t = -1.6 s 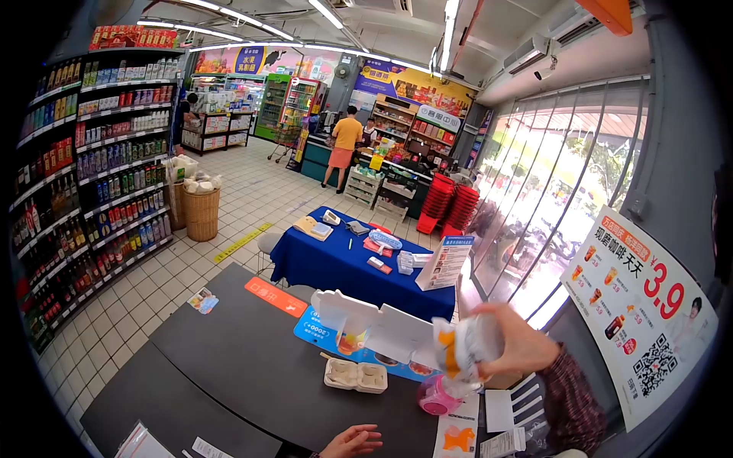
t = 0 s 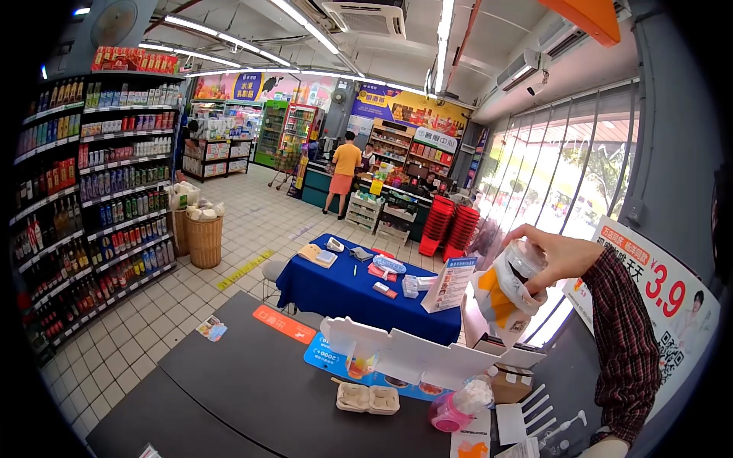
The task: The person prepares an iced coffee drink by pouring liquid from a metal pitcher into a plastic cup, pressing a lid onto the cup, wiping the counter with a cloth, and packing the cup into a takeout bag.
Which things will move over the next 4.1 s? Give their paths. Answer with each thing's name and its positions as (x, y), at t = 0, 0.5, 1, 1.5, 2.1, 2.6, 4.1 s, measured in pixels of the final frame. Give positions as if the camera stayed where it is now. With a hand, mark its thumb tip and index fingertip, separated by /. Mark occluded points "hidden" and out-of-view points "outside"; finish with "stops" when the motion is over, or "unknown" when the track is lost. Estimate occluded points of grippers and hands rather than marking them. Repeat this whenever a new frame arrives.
lidded plastic cup of iced coffee: hidden hidden (505, 309) (408, 420) (356, 448) (359, 452) (364, 449)
white takeout bag with orange logo: hidden hidden (495, 328) (399, 428) (346, 454) outside (351, 457)

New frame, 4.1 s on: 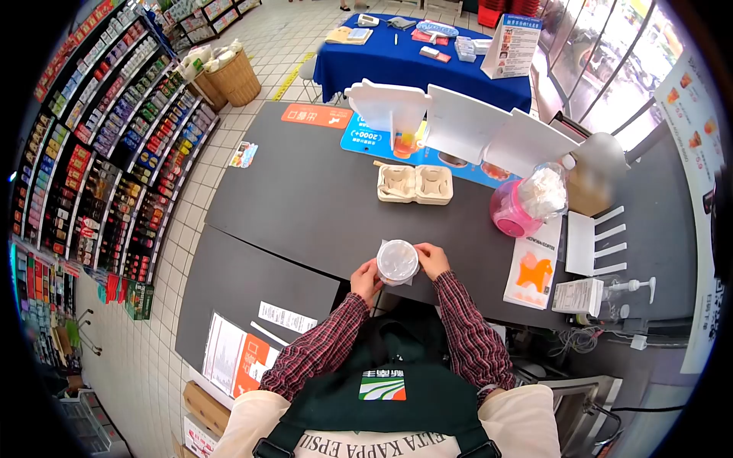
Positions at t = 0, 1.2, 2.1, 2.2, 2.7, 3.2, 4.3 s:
white takeout bag with orange logo: (396, 266) (396, 259) (392, 256) (394, 257) (390, 257) (396, 260) (396, 248)
left hand: (375, 260)/(378, 259) (381, 237)/(379, 235) (378, 253)/(374, 252) (378, 253)/(374, 251) (375, 266)/(363, 257) (382, 272)/(374, 259) (365, 228)/(367, 216)
right hand: (414, 249)/(414, 249) (411, 235)/(409, 233) (413, 250)/(415, 247) (411, 258)/(413, 255) (410, 267)/(410, 267) (426, 261)/(426, 264) (432, 240)/(434, 244)

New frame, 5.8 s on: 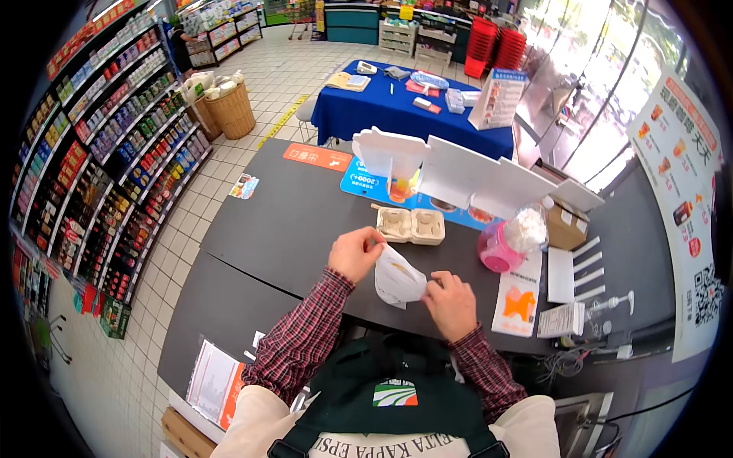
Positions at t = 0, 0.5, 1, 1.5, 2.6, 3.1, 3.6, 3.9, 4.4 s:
white takeout bag with orange logo: (399, 278) (405, 279) (403, 285) (383, 188) (320, 138) (265, 188) (257, 229) (271, 242) (306, 250)
left hand: (382, 246)/(379, 243) (397, 277)/(404, 240) (405, 269)/(419, 264) (398, 111)/(405, 112) (289, 20)/(304, 33) (234, 96)/(246, 102) (238, 170)/(243, 174) (253, 196)/(256, 200) (290, 200)/(301, 198)
right hand: (424, 298)/(430, 289) (449, 294)/(458, 293) (466, 309)/(475, 312) (455, 311)/(463, 312) (409, 336)/(416, 328) (395, 354)/(399, 341) (393, 353)/(395, 339) (387, 351)/(390, 338) (361, 256)/(355, 259)

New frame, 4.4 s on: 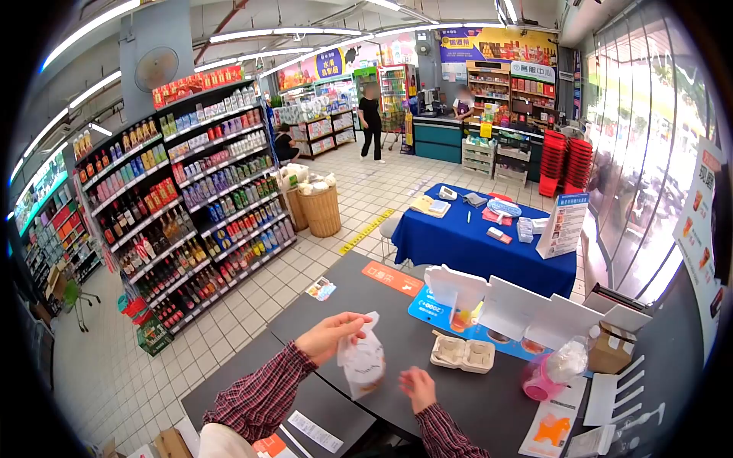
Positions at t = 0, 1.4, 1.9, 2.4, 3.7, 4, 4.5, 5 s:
white takeout bag with orange logo: (363, 360) (381, 337) (365, 352) (363, 350) (368, 347) (370, 351) (363, 351) (358, 359)
paper-wrapped straw: (295, 441) (295, 441) (295, 441) (295, 441) (351, 340) (350, 336) hidden hidden
left hand: (360, 321)/(369, 321) (373, 291)/(381, 292) (366, 332)/(366, 320) (265, 431)/(251, 422) (356, 330)/(348, 328) (357, 324)/(359, 323) (346, 337)/(337, 332) (356, 338)/(344, 328)
right hand: (410, 373)/(405, 375) (460, 406)/(447, 410) (507, 414)/(498, 416) (372, 426)/(370, 428) (377, 328)/(382, 325) (362, 340)/(362, 338) (364, 344)/(363, 339) (379, 341)/(370, 336)

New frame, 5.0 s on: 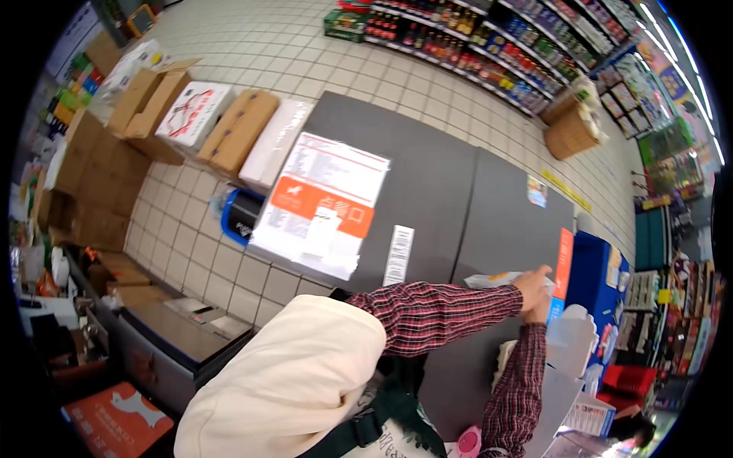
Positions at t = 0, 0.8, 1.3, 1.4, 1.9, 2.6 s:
white takeout bag with orange logo: (502, 281) (518, 295) stops
white paper napkin: (322, 232) (323, 243) (465, 327) (500, 340) (536, 301) hidden
left hand: (541, 290)/(545, 269) (315, 246)/(305, 239) (448, 337)/(465, 320) (473, 347)/(493, 326) (525, 299)/(533, 293) (524, 306)/(528, 303)
right hand: (522, 293)/(523, 280) (415, 312)/(422, 306) (466, 340)/(469, 334) (501, 350)/(505, 343) (545, 310)/(549, 306) (503, 295)/(507, 295)

